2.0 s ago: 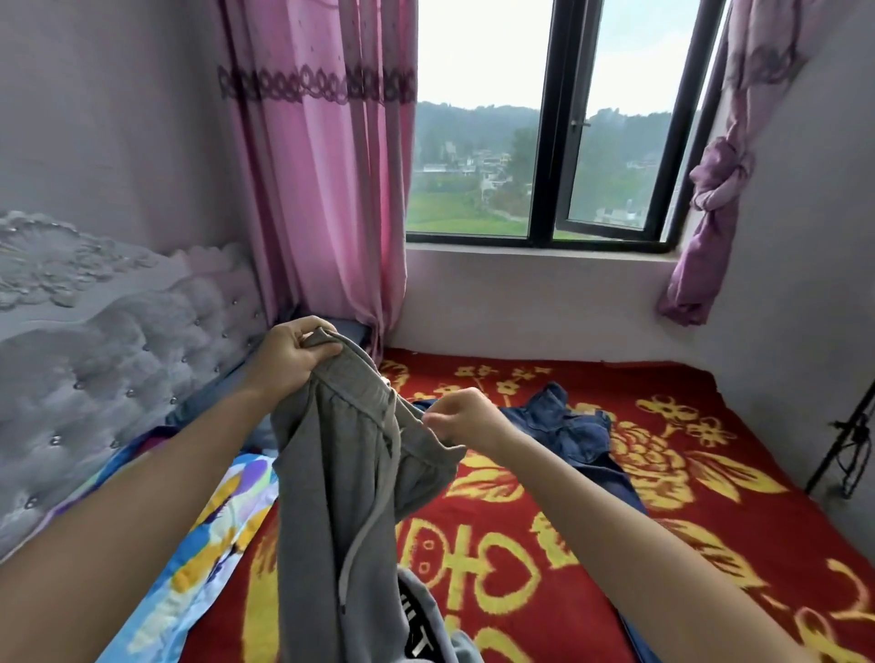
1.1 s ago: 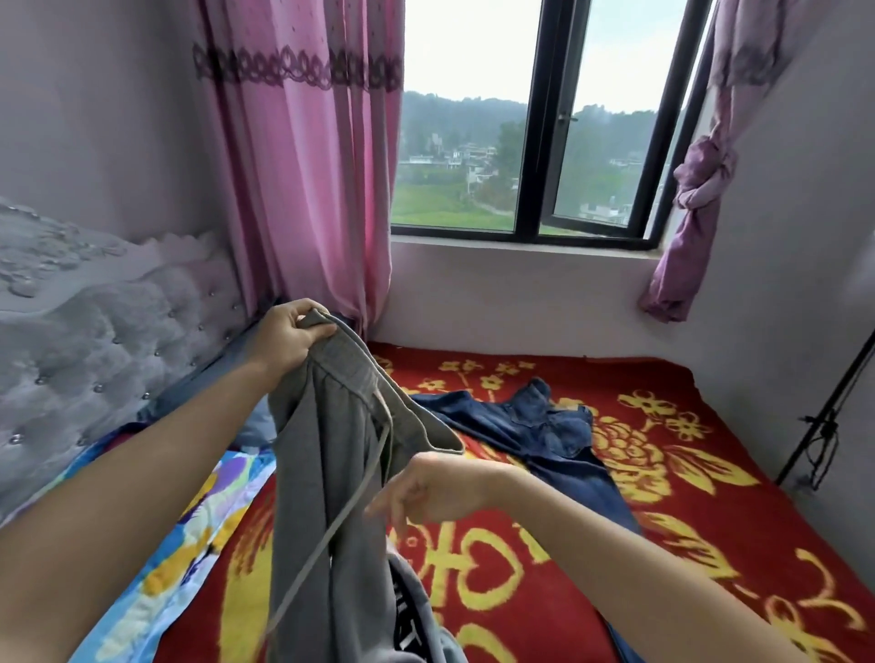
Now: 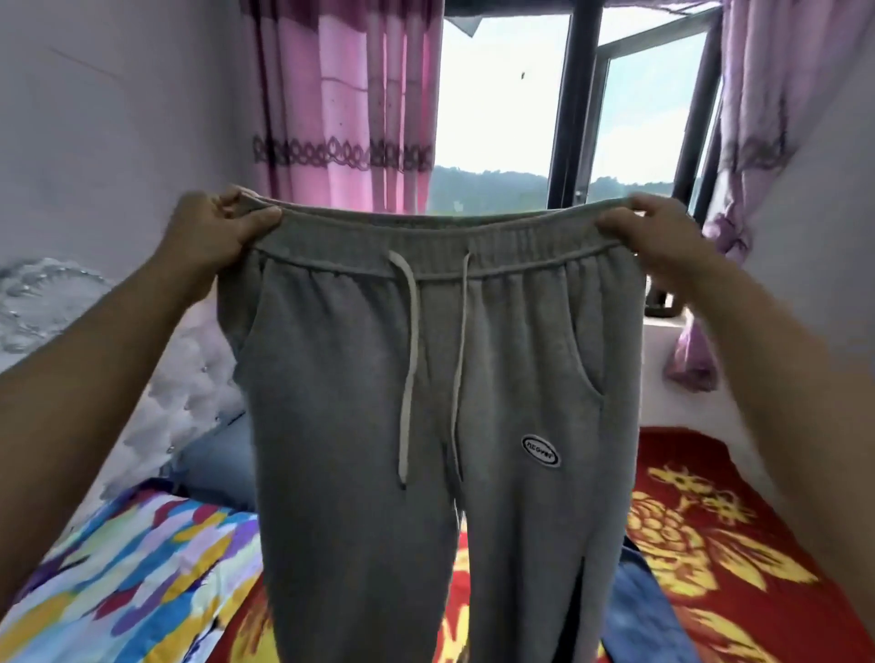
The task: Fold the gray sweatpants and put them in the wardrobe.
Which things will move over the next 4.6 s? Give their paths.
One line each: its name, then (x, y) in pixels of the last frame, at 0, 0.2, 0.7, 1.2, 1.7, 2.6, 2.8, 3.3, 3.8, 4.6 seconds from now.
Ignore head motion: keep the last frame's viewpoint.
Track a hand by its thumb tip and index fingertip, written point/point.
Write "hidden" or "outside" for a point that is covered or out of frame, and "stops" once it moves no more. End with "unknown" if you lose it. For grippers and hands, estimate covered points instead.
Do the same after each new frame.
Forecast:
gray sweatpants: (437, 424) (461, 397) (483, 421) (458, 434) (465, 456) (341, 315) (471, 336) outside outside outside
left hand: (280, 212)/(274, 210) (317, 163)/(311, 163) (430, 238)/(428, 240) (453, 220)/(454, 246) (389, 322)/(391, 330) (359, 190)/(334, 184) (490, 239)/(465, 220) outside/(485, 616) outside outside
right hand: (594, 221)/(604, 222) (633, 182)/(646, 161) (566, 232)/(574, 215) (472, 257)/(486, 215) (487, 295)/(490, 264) (532, 127)/(550, 119) (672, 234)/(683, 231) outside outside outside

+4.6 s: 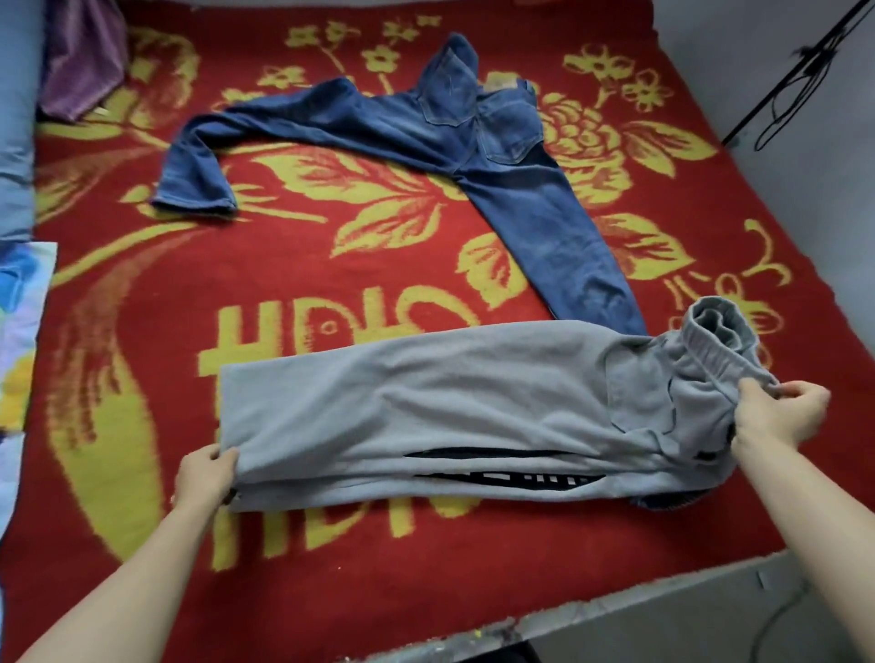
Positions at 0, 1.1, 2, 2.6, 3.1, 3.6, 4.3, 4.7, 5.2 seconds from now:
gray sweatpants: (492, 410) (371, 435) (371, 434) (289, 410) (283, 439) (280, 432) (309, 427) (325, 408) (55, 590)
left hand: (234, 453)/(236, 463) (246, 421)/(249, 434) (320, 470)/(296, 432) (221, 444)/(228, 428) (288, 575)/(303, 489) (271, 507)/(283, 470) (352, 533)/(298, 462) (299, 442)/(307, 420) outside/(14, 612)
right hand: (747, 380)/(781, 389) (236, 511)/(237, 485) (495, 443)/(533, 428) (258, 417)/(265, 402) (370, 560)/(326, 486) (324, 470)/(295, 479) (361, 448)/(319, 458) (364, 419)/(334, 438) (164, 581)/(104, 616)

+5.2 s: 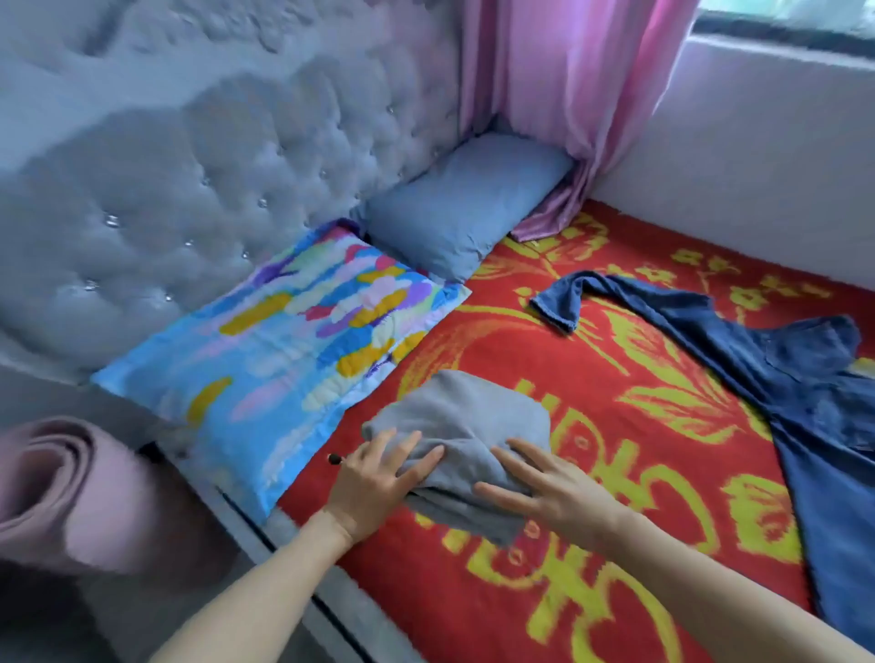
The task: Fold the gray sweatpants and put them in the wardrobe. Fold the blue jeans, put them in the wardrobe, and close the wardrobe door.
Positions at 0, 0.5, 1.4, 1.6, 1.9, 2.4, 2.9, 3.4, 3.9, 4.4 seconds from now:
gray sweatpants: (461, 444) outside hidden hidden outside outside outside stops
left hand: (408, 457)/(441, 439) outside unknown
right hand: (511, 482)/(479, 472) outside unknown

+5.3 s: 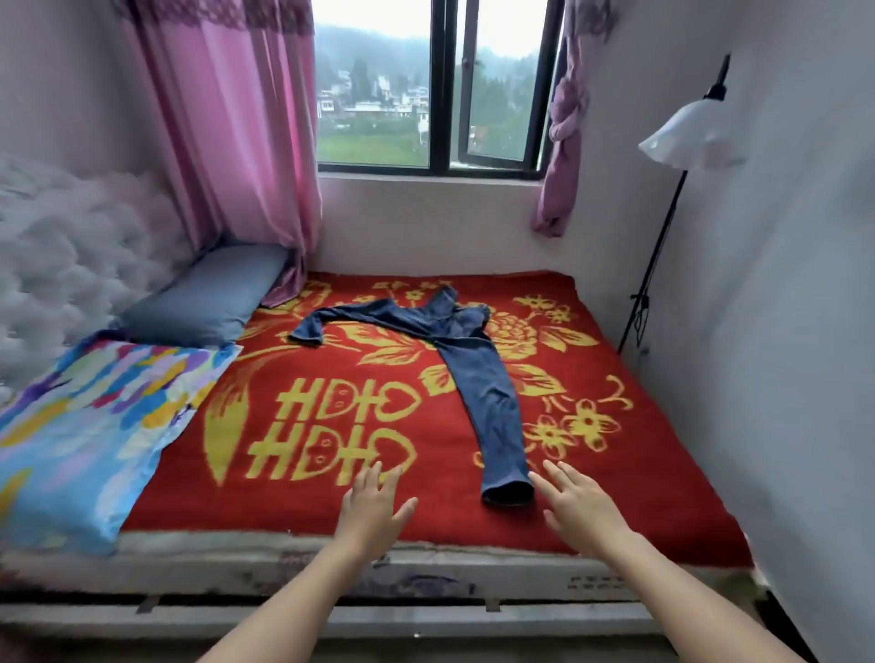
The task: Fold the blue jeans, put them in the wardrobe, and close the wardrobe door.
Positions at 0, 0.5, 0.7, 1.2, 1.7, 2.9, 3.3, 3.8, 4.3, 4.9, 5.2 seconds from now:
blue jeans: (451, 335) (451, 335) (451, 335) (451, 335) (457, 339) (358, 403) (366, 402) (366, 402) (364, 401) (416, 378) (508, 421)
left hand: (415, 491)/(399, 457) (407, 446)/(399, 431) (399, 432)/(392, 420) (424, 449)/(416, 440) (446, 468)/(435, 464) (122, 454)/(81, 433) (289, 421)/(272, 411) (370, 389)/(357, 384) (372, 406)/(360, 403) (406, 391)/(396, 387) (441, 409)/(433, 404)
right hand: (558, 575)/(543, 514) (521, 479)/(520, 451) (508, 474)/(513, 455) (516, 485)/(516, 459) (523, 491)/(516, 483) (327, 421)/(332, 422) (387, 400)/(393, 403) (449, 376)/(455, 377) (450, 387)/(457, 388) (511, 377)/(515, 375) (617, 426)/(637, 438)

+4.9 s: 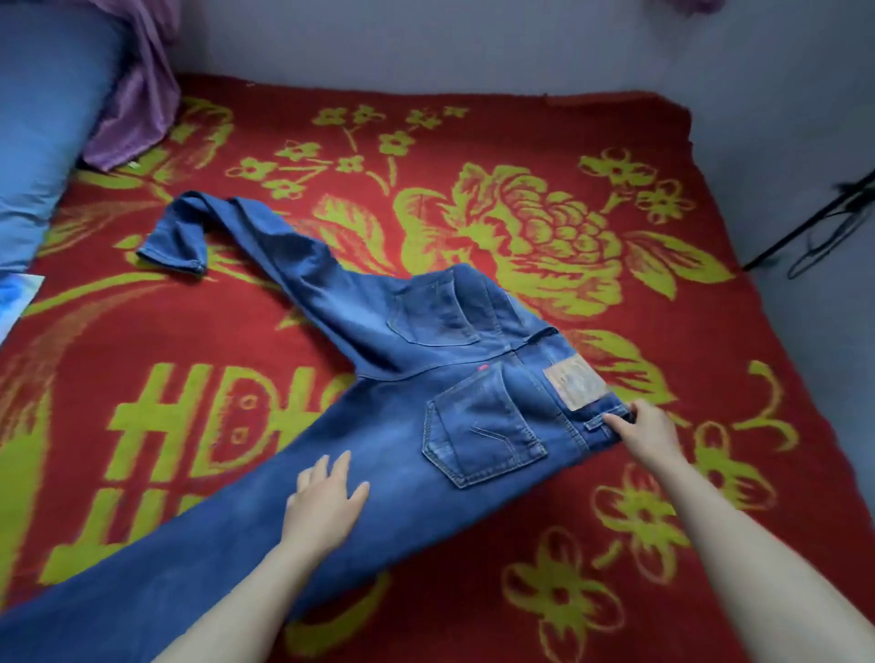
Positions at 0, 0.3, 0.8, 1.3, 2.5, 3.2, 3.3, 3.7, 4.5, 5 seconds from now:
blue jeans: (390, 396) (574, 486) (545, 495) (515, 393) (463, 363) (494, 402) (510, 411) (527, 443) (573, 453) (570, 459)
left hand: (362, 473)/(343, 442) (444, 528)/(425, 486) (328, 497)/(310, 468) (260, 389)/(248, 374) (270, 298)/(288, 311) (211, 331)/(179, 339) (244, 343)/(216, 344) (346, 370)/(335, 339) (509, 423)/(502, 384) (517, 415)/(496, 380)
right hand: (603, 420)/(617, 427) (867, 619)/outside (518, 469)/(530, 440) (397, 354)/(406, 328) (360, 381)/(363, 394) (409, 384)/(438, 352) (424, 391)/(455, 362) (624, 435)/(631, 404) (715, 421)/(712, 374) (732, 416)/(721, 392)

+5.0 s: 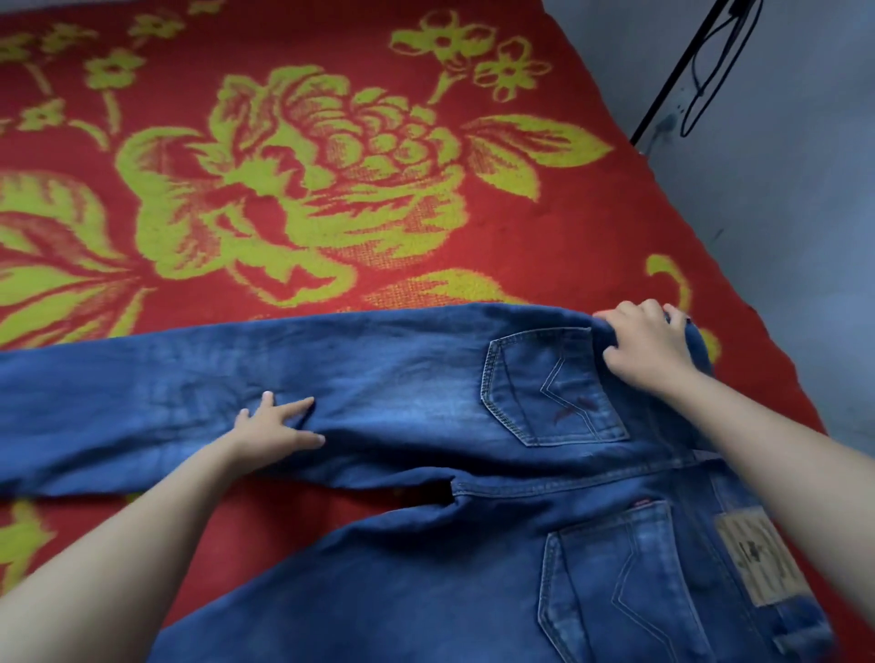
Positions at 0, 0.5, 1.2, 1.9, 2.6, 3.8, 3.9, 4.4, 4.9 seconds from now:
blue jeans: (424, 465) (450, 545) outside outside outside (337, 652) (351, 634) (381, 616) outside
left hand: (329, 431)/(304, 383) (290, 488)/(312, 451) outside outside outside outside outside outside outside
right hand: (614, 345)/(598, 314) (773, 537)/(744, 544) outside (48, 627)/(142, 549) outside outside (745, 657)/(868, 653) (741, 659)/(761, 627) outside

